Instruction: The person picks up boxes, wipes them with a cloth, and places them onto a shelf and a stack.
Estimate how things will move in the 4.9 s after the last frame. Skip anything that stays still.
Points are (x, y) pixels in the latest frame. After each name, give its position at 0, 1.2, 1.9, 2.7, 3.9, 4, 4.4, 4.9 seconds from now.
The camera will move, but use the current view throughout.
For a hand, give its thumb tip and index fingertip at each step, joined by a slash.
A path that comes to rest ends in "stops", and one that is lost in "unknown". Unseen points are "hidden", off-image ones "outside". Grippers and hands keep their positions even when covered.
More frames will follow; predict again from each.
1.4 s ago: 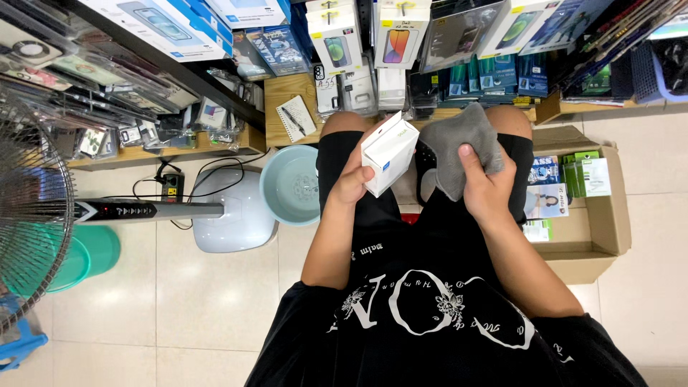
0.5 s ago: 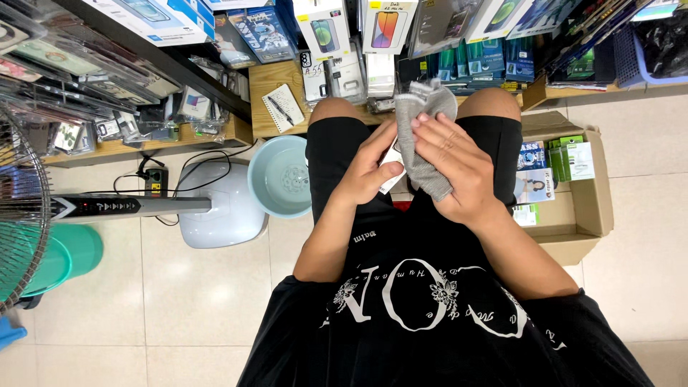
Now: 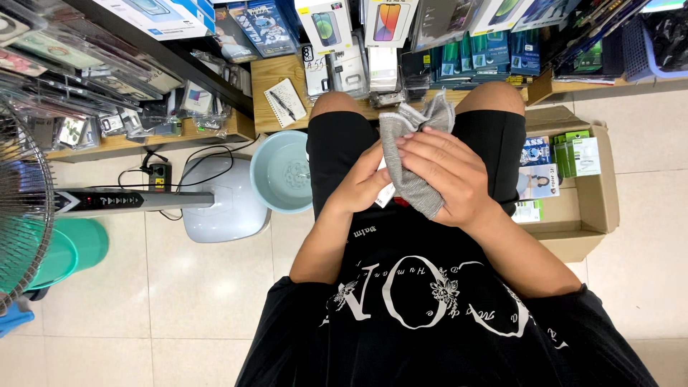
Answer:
white charger box: (386, 185) (403, 189) (396, 193) (397, 191) (391, 165) (389, 152) (379, 141) (404, 172)
gray cleaning cloth: (412, 154) (422, 135) (407, 146) (429, 148) (446, 150) (455, 142) (480, 135) (435, 133)
left hand: (392, 171)/(411, 143) (391, 159)/(400, 183) (390, 160)/(387, 189) (386, 164)/(391, 184) (381, 143)/(407, 146) (371, 129)/(407, 130) (353, 116)/(390, 113) (393, 147)/(416, 147)
right hand: (400, 183)/(396, 158) (448, 143)/(424, 132) (407, 149)/(403, 124) (433, 154)/(433, 123) (444, 148)/(447, 120) (464, 136)/(463, 116) (497, 110)/(466, 106) (446, 159)/(457, 103)

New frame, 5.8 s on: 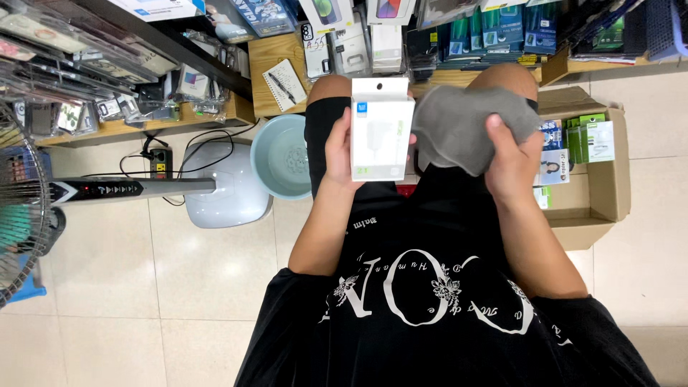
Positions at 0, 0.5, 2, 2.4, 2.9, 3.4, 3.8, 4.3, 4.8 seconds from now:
white charger box: (381, 132) (385, 151) (379, 143) (361, 133) (361, 119) (376, 135) (396, 141) (387, 128) (378, 142)
gray cleaning cloth: (469, 127) (407, 118) (407, 116) (400, 157) (414, 175) (452, 142) (418, 127) (423, 136) (392, 115)
left hand: (356, 105)/(400, 103) (372, 126)/(407, 123) (358, 133)/(366, 98) (333, 125)/(334, 90) (333, 115)/(331, 80) (374, 157)/(355, 85) (415, 175)/(393, 100) (403, 143)/(374, 82) (371, 115)/(368, 83)
right hand: (485, 115)/(492, 107) (390, 161)/(395, 122) (409, 153)/(407, 108) (395, 185)/(394, 155) (417, 180)/(409, 156) (475, 137)/(467, 118) (413, 135)/(403, 116) (427, 153)/(415, 135) (388, 150)/(370, 127)

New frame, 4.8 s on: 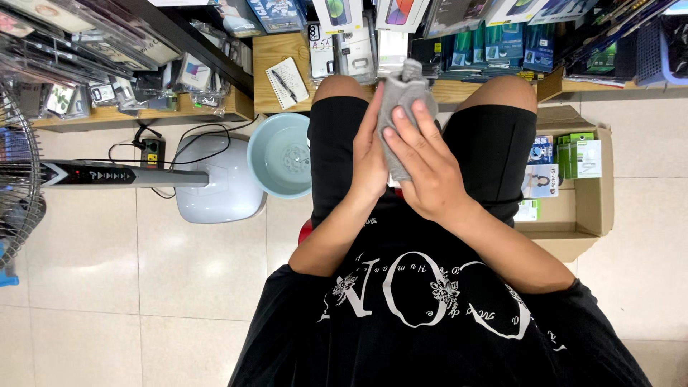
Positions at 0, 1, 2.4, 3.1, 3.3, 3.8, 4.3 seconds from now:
white charger box: (387, 145) (395, 131) (375, 117) (418, 142) (411, 156) (390, 132) (414, 152)
gray cleaning cloth: (406, 118) (463, 136) (423, 158) (450, 115) (436, 125) (436, 165) (447, 112)
left hand: (382, 118)/(382, 86) (374, 114)/(366, 86) (354, 102)/(365, 96) (437, 158)/(416, 104) (441, 173)/(416, 120) (409, 149)/(383, 100) (428, 166)/(416, 116)
right hand: (400, 153)/(385, 129) (493, 143)/(484, 121) (436, 160)/(433, 134) (437, 132)/(456, 97) (426, 159)/(424, 123) (430, 196)/(421, 174) (444, 145)/(435, 118)

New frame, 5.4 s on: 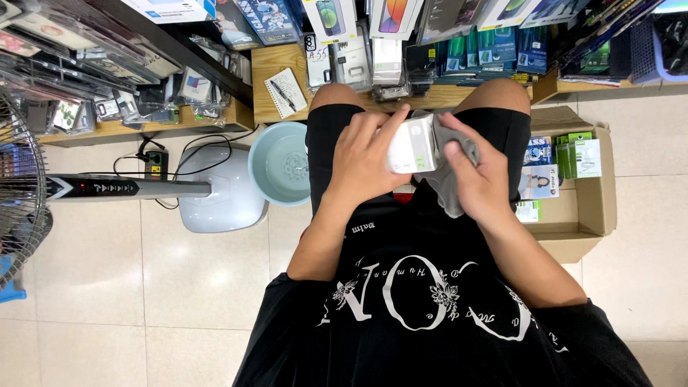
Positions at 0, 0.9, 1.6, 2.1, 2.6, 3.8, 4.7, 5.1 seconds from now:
white charger box: (412, 145) (373, 138) (376, 160) (388, 135) (387, 180) (390, 149) (384, 122) (379, 135)
gray cleaning cloth: (451, 163) (452, 159) (409, 136) (401, 168) (412, 129) (489, 150) (395, 159) (390, 191)
left hand: (406, 163)/(405, 110) (335, 129)/(374, 99) (363, 145)/(386, 127) (355, 132)/(383, 118) (376, 138)/(398, 116) (354, 132)/(374, 126) (351, 119)/(373, 112) (345, 119)/(366, 107)
right hand: (454, 143)/(448, 121) (476, 131)/(459, 119) (377, 191)/(373, 154) (397, 211)/(369, 193) (381, 165)/(377, 128) (522, 126)/(512, 113) (368, 207)/(357, 186) (394, 231)/(366, 222)

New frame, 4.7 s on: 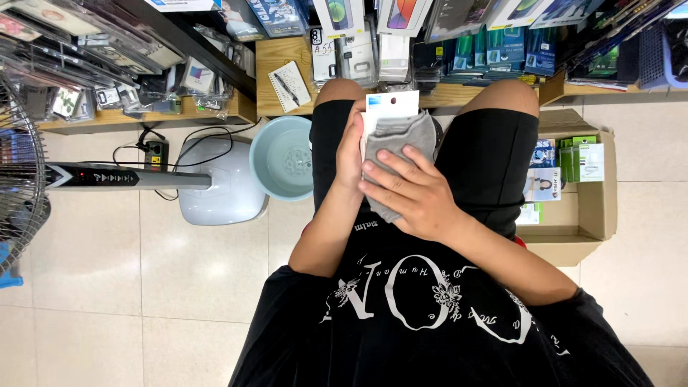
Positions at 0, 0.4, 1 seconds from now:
white charger box: (390, 118) (385, 131) (408, 155)
gray cleaning cloth: (400, 156) (395, 188) (455, 155)
left hand: (357, 114)/(379, 108) (350, 113)/(372, 102) (393, 141)/(410, 126)
right hand: (371, 204)/(361, 182) (398, 229)/(370, 219) (471, 145)/(473, 181)

